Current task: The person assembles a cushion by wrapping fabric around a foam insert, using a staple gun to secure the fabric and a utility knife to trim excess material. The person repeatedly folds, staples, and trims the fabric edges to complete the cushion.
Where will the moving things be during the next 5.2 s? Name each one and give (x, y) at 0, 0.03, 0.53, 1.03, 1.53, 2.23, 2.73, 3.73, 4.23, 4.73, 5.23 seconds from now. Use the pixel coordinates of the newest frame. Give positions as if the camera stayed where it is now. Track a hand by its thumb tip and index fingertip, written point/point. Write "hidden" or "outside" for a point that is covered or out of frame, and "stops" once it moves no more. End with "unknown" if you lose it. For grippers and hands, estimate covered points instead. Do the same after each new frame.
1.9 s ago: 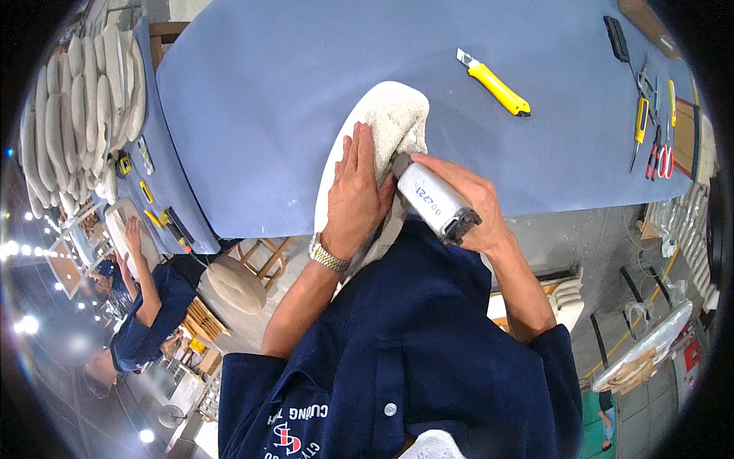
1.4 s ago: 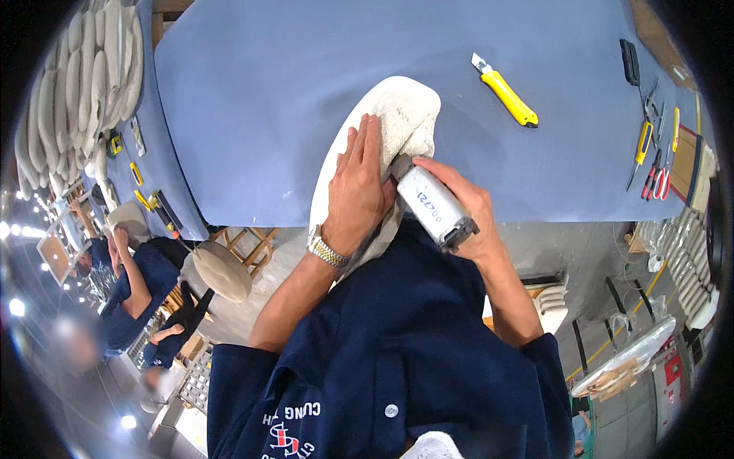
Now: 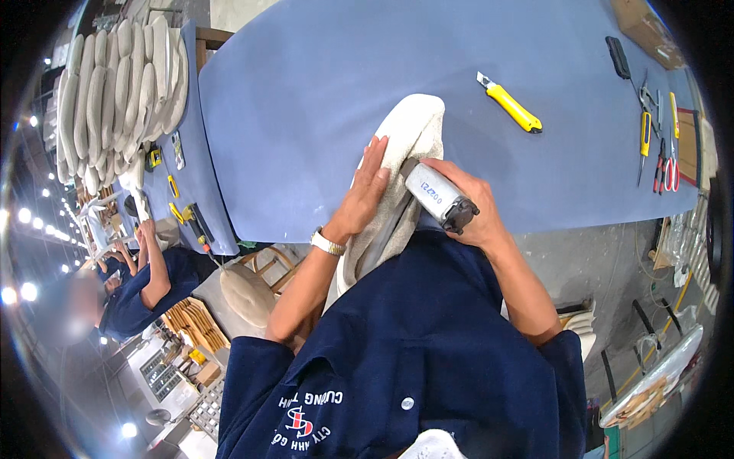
silver pneumatic staple gun: (438, 194) (438, 194) (441, 207) (441, 205) (444, 215) (439, 218) (433, 202) (429, 219) (427, 227) (427, 230) (426, 218)
left hand: (388, 170)/(382, 138) (394, 177)/(385, 139) (401, 193)/(373, 144) (403, 197)/(378, 143) (401, 205)/(384, 147) (399, 203)/(384, 145) (362, 167)/(365, 151) (395, 208)/(368, 158) (393, 214)/(369, 162) (390, 210)/(371, 159) (391, 201)/(372, 154)
right hand: (427, 209)/(424, 161) (427, 208)/(425, 160) (431, 214)/(427, 169) (433, 214)/(426, 166) (434, 224)/(425, 177) (432, 225)/(421, 184) (427, 213)/(416, 170) (423, 230)/(412, 181) (423, 240)/(410, 189) (425, 244)/(410, 194) (419, 227)/(407, 187)

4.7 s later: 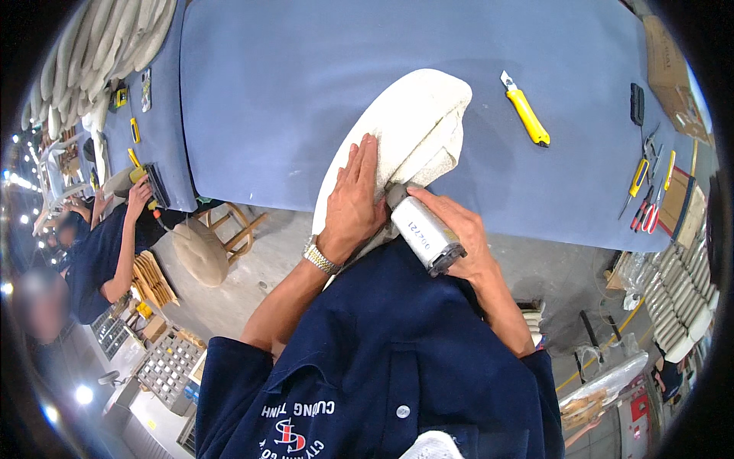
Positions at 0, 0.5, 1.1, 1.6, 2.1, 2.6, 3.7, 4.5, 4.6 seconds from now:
cream fabric-covered cushion: (392, 155) (392, 152) (368, 172) (367, 163) (372, 158) (373, 161) stops
silver pneumatic staple gun: (424, 229) (424, 216) (410, 212) (395, 216) (391, 227) (384, 236) (389, 229) (371, 244) (371, 243)
left hand: (379, 196)/(371, 138) (383, 186)/(374, 133) (347, 149)/(362, 128) (356, 191)/(347, 138) (353, 199)/(346, 145) (352, 198)/(347, 144) (335, 160)/(346, 126) (346, 212)/(335, 155) (346, 214)/(337, 157)
right hand: (418, 242)/(415, 189) (414, 223)/(411, 179) (397, 221)/(398, 179) (381, 221)/(390, 178) (376, 235)/(387, 188) (372, 241)/(381, 195) (376, 237)/(379, 195) (363, 250)/(365, 207) (360, 249)/(367, 203)

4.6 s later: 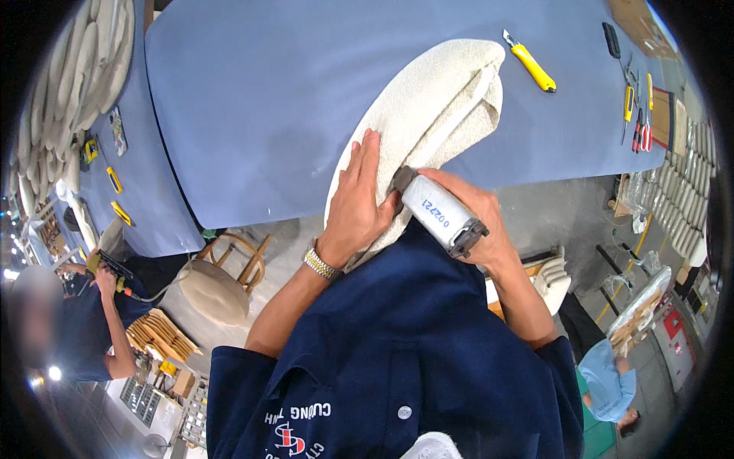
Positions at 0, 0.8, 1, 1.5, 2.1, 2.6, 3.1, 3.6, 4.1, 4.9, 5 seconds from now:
cream fabric-covered cushion: (411, 135) (410, 139) (412, 139) (397, 122) (382, 122) stops
silver pneumatic staple gun: (440, 211) (438, 224) (439, 227) (409, 206) (434, 181) (438, 195) (432, 203) (435, 206) (433, 211) (423, 223) (425, 218)
left hand: (392, 194)/(372, 133) (397, 193)/(379, 131) (397, 192)/(380, 131) (375, 183)/(351, 119) (370, 166)/(353, 129) (391, 189)/(347, 141) (395, 191)/(347, 139) (400, 194)/(349, 143) (398, 200)/(352, 139) (390, 204)/(343, 156) (396, 204)/(346, 155)
right hand: (429, 222)/(426, 170) (428, 232)/(426, 184) (430, 238)/(426, 188) (402, 222)/(392, 168) (428, 201)/(407, 154) (432, 208)/(411, 165) (428, 218)/(405, 170) (430, 224)/(406, 174) (427, 230)/(400, 179) (418, 234)/(397, 191) (421, 233)/(397, 186)

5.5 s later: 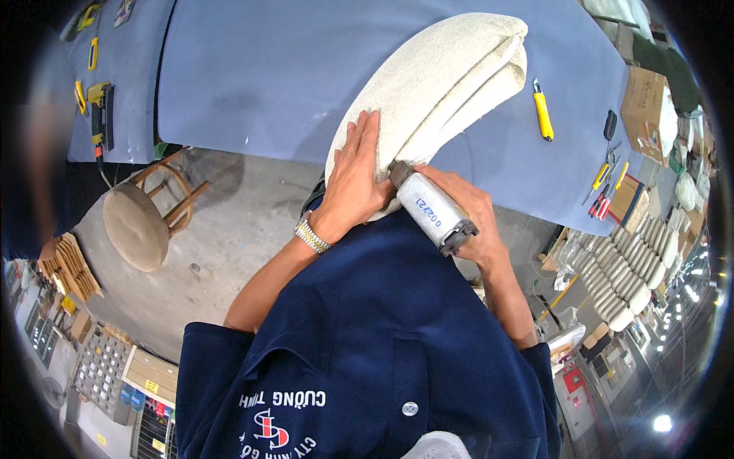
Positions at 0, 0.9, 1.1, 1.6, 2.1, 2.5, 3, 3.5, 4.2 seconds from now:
cream fabric-covered cushion: (421, 99) (420, 101) (422, 103) (421, 103) (418, 92) (419, 99) (420, 101) (415, 99) (408, 88)
silver pneumatic staple gun: (432, 208) (424, 216) (427, 212) (419, 220) (409, 206) (412, 224) (411, 228) (396, 221) (374, 222)
left hand: (390, 181)/(372, 113) (384, 190)/(360, 121) (388, 194)/(366, 123) (382, 190)/(366, 121) (374, 196)/(344, 127) (373, 198)/(351, 135) (371, 199)/(353, 136) (360, 201)/(340, 137) (347, 192)/(324, 137)
right hand: (423, 222)/(419, 169) (416, 224)/(413, 176) (416, 221)/(411, 173) (411, 230)/(407, 183) (399, 219)/(399, 170) (405, 232)/(401, 185) (402, 238)/(400, 193) (388, 230)/(384, 184) (369, 232)/(362, 184)

